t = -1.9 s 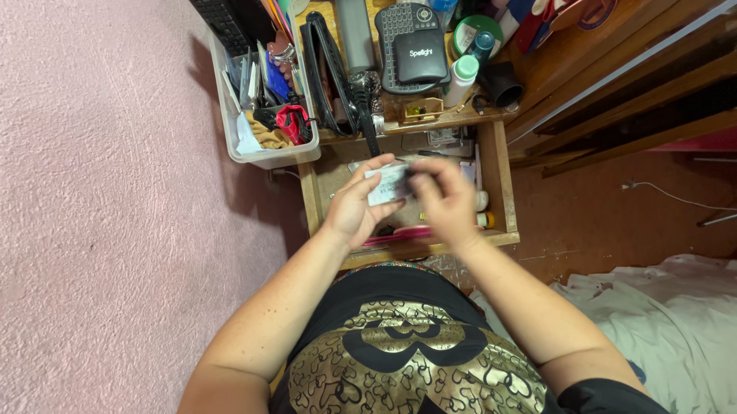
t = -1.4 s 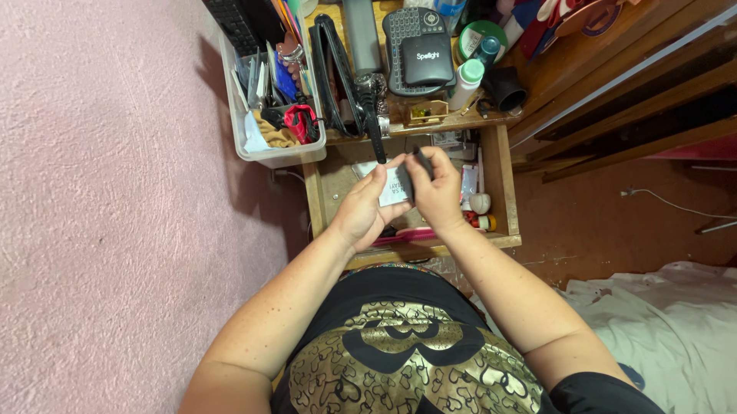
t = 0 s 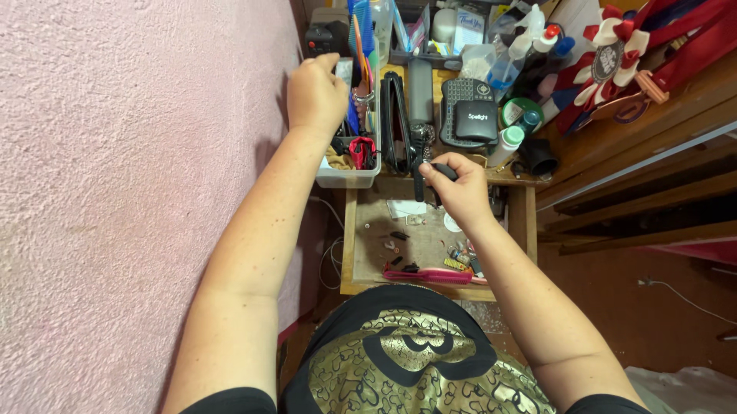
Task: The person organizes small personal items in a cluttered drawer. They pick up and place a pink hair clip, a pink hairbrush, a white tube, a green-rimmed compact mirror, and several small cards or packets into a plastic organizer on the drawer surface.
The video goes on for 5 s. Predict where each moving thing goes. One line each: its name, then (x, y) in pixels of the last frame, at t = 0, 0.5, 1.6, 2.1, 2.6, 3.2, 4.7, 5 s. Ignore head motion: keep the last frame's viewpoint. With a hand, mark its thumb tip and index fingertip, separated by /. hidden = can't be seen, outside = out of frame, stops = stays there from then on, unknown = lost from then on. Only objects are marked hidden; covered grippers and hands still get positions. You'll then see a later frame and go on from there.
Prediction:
small black cleaning pad: (443, 174) (391, 150) hidden hidden (395, 115) (448, 234) (469, 221) (480, 247)
hot pink comb: (430, 276) (430, 276) (430, 276) (430, 276) (430, 276) (430, 276) (443, 264) (444, 247)
left hand: (334, 77)/(336, 56) (338, 91)/(336, 87) (347, 80)/(353, 76) (353, 77)/(351, 75) (367, 88)/(359, 73) (443, 236)/(437, 230) (438, 243)/(449, 246) (438, 254)/(441, 242)
right hand: (424, 168)/(427, 174) (377, 161)/(377, 139) (380, 119)/(356, 116) (394, 116)/(367, 113) (390, 125)/(386, 107) (469, 235)/(461, 199) (472, 246)/(466, 232) (491, 233)/(487, 219)

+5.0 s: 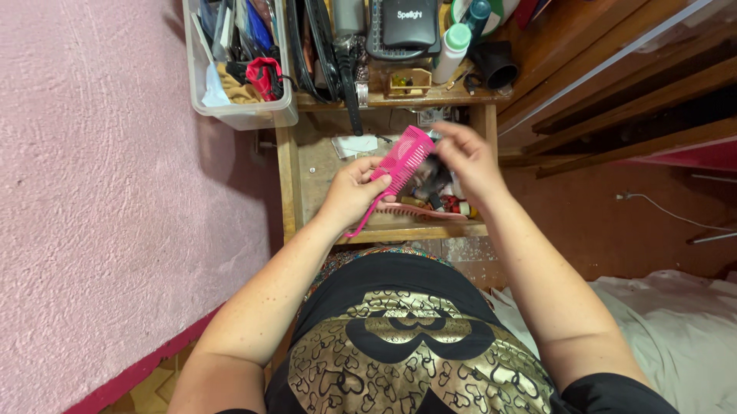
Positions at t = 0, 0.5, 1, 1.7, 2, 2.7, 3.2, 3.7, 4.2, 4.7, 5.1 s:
small black cleaning pad: (433, 164) (404, 44) outside hidden hidden (394, 99) (426, 149) (450, 187) (408, 178) (468, 157) (420, 122)
hot pink comb: (395, 170) (428, 20) outside outside outside outside stops
light pink wide-tooth comb: (417, 210) (417, 210) (417, 210) (417, 210) (417, 210) (417, 210) (419, 202) (413, 169) (392, 142) (379, 106) (392, 107)
left hand: (388, 178)/(392, 165) (346, 123)/(349, 133) outside outside outside (389, 106)/(390, 85) (390, 188)/(390, 178) (396, 161)/(402, 160) (381, 129)/(389, 128) (343, 89)/(352, 84) (383, 96)/(401, 96)
right hand: (443, 147)/(438, 132) outside outside outside outside (405, 109)/(390, 75) (433, 209)/(434, 200) (431, 159)/(428, 162) (402, 152)/(398, 142) (472, 135)/(469, 134) (396, 128)/(402, 120)

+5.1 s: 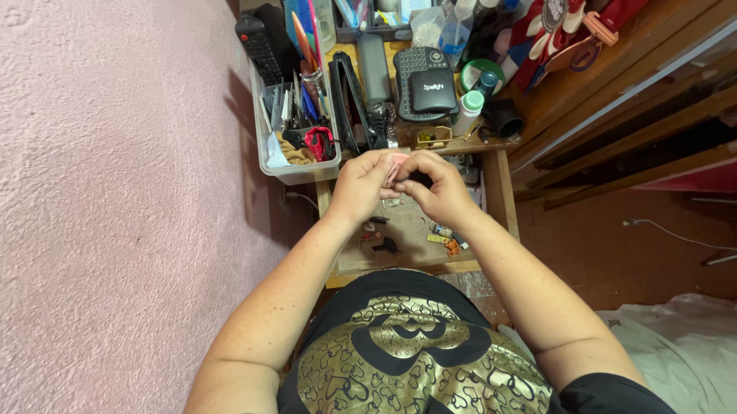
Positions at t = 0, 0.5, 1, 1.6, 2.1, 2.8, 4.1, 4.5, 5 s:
small black cleaning pad: (419, 178) (412, 155) outside outside outside (406, 33) hidden (468, 223) (436, 236)
light pink wide-tooth comb: (395, 168) (380, 179) outside outside outside outside hidden hidden hidden
white pen with round topper: (481, 209) (481, 209) (481, 209) (481, 209) (481, 209) (481, 209) (471, 209) (434, 210) (424, 233)
left hand: (386, 157)/(402, 156) (381, 156)/(385, 150) (277, 18)/outside outside outside (299, 5)/outside (409, 240)/(408, 232) (432, 236)/(428, 214) (423, 235)/(419, 218)
right hand: (399, 184)/(403, 177) (399, 168)/(395, 147) outside outside outside (387, 48)/(393, 18) (465, 237)/(473, 220) (447, 232)/(456, 194) (446, 243)/(427, 218)

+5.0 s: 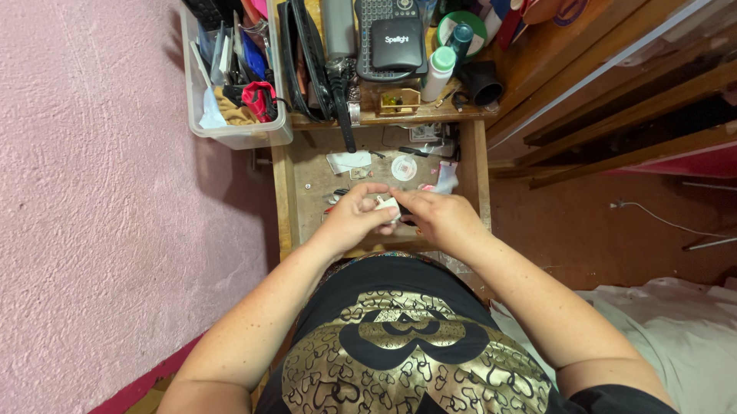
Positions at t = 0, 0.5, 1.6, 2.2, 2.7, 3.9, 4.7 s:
small black cleaning pad: (405, 212) (425, 191) (417, 165) (444, 147) (395, 182) (418, 177) (405, 191)
white pen with round topper: (388, 209) (397, 198) (404, 186) (400, 188) (379, 158) (366, 162) (381, 175)
left hand: (391, 210)/(390, 192) (387, 193)/(390, 189) (380, 186)/(389, 188) (394, 200)/(398, 182) (377, 174)/(377, 163) (362, 165)/(372, 160) (373, 174)/(392, 174)
right hand: (417, 219)/(395, 192) (439, 197)/(424, 183) (422, 167)/(414, 155) (457, 137)/(449, 136) (392, 184)/(387, 170) (418, 174)/(419, 165) (407, 196)/(403, 181)

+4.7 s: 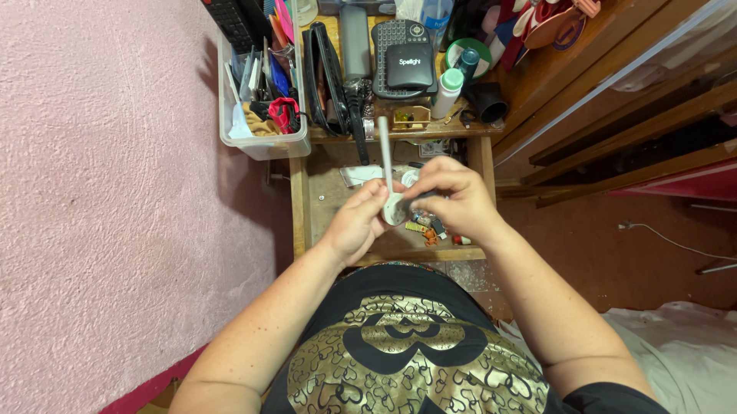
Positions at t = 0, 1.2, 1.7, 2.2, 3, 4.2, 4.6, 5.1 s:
small black cleaning pad: (412, 204) (401, 165) (298, 20) (288, 4) outside hidden hidden hidden
white pen with round topper: (390, 186) (347, 170) (258, 42) (252, 15) (279, 19) hidden hidden hidden
left hand: (383, 187)/(401, 188) (327, 167)/(338, 156) (239, 103)/(240, 96) (276, 96)/(258, 83) (282, 94)/(269, 83) (374, 211)/(377, 202) (372, 219)/(373, 211) (373, 224)/(374, 216)
right hand: (414, 208)/(411, 194) (381, 173)/(378, 155) (284, 33)/(272, 3) (256, 2)/outside (288, 4)/outside (462, 188)/(461, 179) (455, 189)/(455, 170) (447, 184)/(446, 178)

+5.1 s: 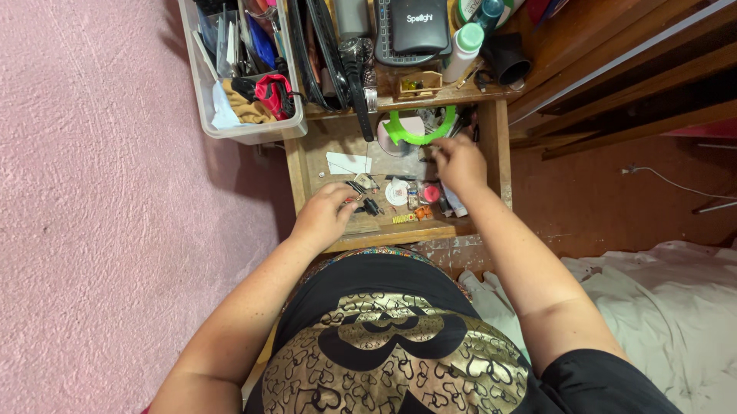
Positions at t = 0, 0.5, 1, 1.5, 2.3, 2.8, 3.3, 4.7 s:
small black cleaning pad: hidden hidden hidden (424, 186) (404, 178) (367, 182) (356, 205) (352, 178)
green-rimmed round mirror: (412, 130) (412, 130) (391, 138) (386, 163) (372, 185) (374, 172) (374, 160) (379, 160)
left hand: (354, 206)/(354, 197) (357, 206)/(356, 196) (369, 184)/(364, 165) (359, 183)/(355, 168) (349, 174)/(379, 186) (310, 152)/(379, 143) (314, 152)/(384, 143) (314, 166)/(365, 162)
right hand: (433, 154)/(432, 146) (426, 145)/(428, 140) (403, 144)/(417, 141) (412, 160)/(410, 162) (382, 183)/(382, 180) (365, 263)/(348, 194) (362, 220)/(345, 175) (358, 236)/(341, 190)

